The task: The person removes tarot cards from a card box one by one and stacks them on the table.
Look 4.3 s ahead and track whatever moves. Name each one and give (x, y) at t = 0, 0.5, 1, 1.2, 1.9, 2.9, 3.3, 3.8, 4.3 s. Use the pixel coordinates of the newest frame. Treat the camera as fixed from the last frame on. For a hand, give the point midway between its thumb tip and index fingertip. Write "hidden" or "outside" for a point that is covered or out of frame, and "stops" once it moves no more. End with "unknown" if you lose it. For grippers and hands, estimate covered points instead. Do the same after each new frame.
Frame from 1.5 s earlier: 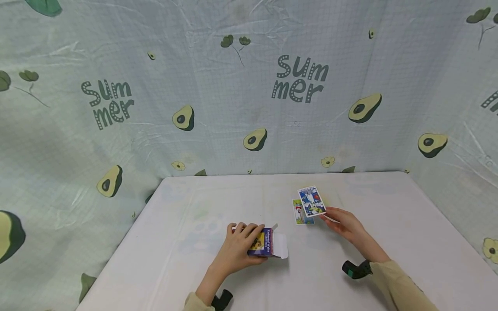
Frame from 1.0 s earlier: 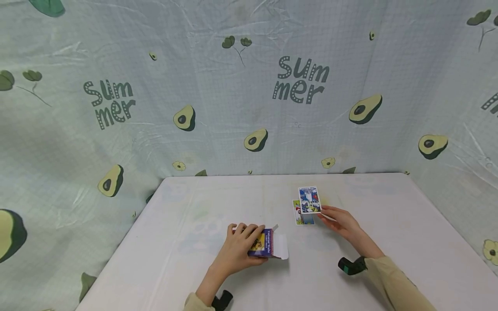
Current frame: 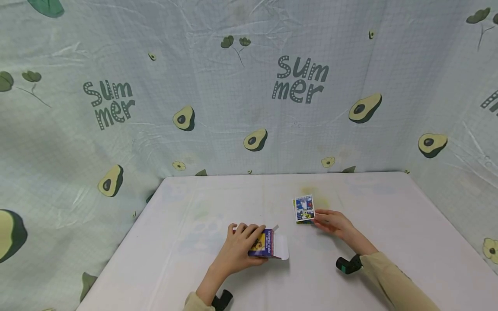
right hand: (312, 214) (311, 216) (313, 217) (313, 218) (311, 218) (300, 229) (296, 231) (289, 234) (284, 239)

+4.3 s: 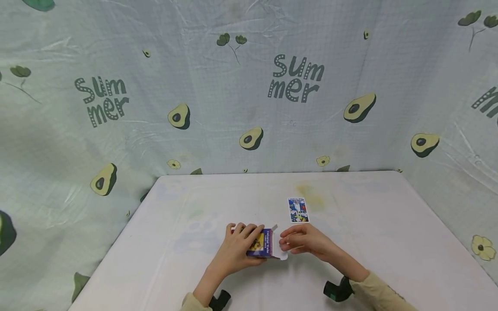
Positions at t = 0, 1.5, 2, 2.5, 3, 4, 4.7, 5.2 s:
tarot card with red-winged angel: hidden hidden (276, 248) (278, 248) (279, 248) (281, 245) (284, 245) (290, 243)
right hand: (279, 237) (272, 242) (272, 243) (275, 242) (278, 239) (286, 235) (293, 233) (298, 231)

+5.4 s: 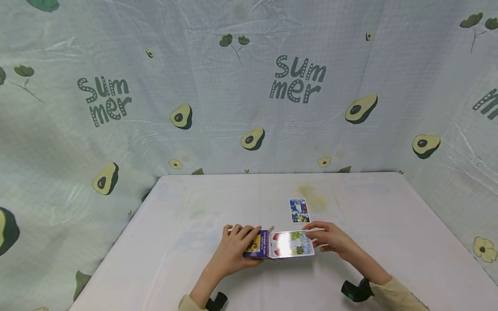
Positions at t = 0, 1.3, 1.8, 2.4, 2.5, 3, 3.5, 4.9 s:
tarot card with red-winged angel: (293, 244) (297, 230) (297, 223) (297, 215) (297, 214) (296, 214) (298, 215) (301, 206)
right hand: (300, 231) (310, 220) (313, 217) (313, 216) (313, 215) (312, 213) (314, 209) (310, 213)

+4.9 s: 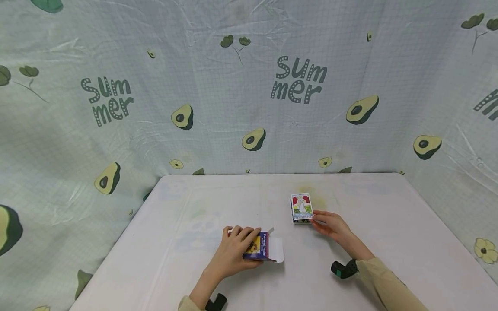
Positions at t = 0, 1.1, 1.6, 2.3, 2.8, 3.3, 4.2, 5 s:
right hand: (310, 214) (307, 216) (308, 216) (306, 218) (302, 220) (297, 222) (282, 230) (275, 238)

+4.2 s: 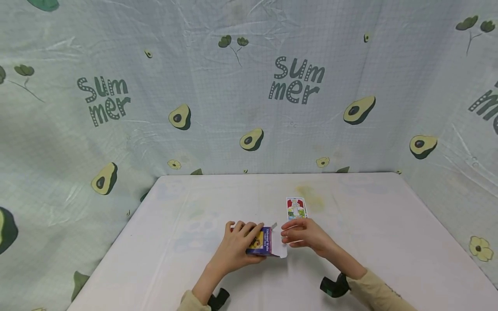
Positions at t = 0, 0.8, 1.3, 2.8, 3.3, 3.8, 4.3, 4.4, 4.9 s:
right hand: (280, 230) (273, 238) (273, 241) (276, 232) (279, 230) (282, 227) (286, 223) (286, 223) (295, 226)

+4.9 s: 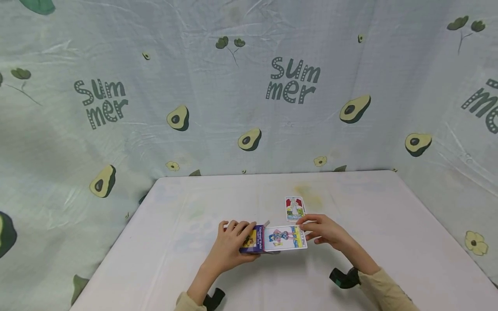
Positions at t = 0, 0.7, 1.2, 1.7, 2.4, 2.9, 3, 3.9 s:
tarot card with figure on yellow ground: (285, 238) (287, 230) (288, 218) (289, 211) (290, 208) (291, 206) stops
right hand: (294, 225) (300, 221) (303, 217) (302, 214) stops

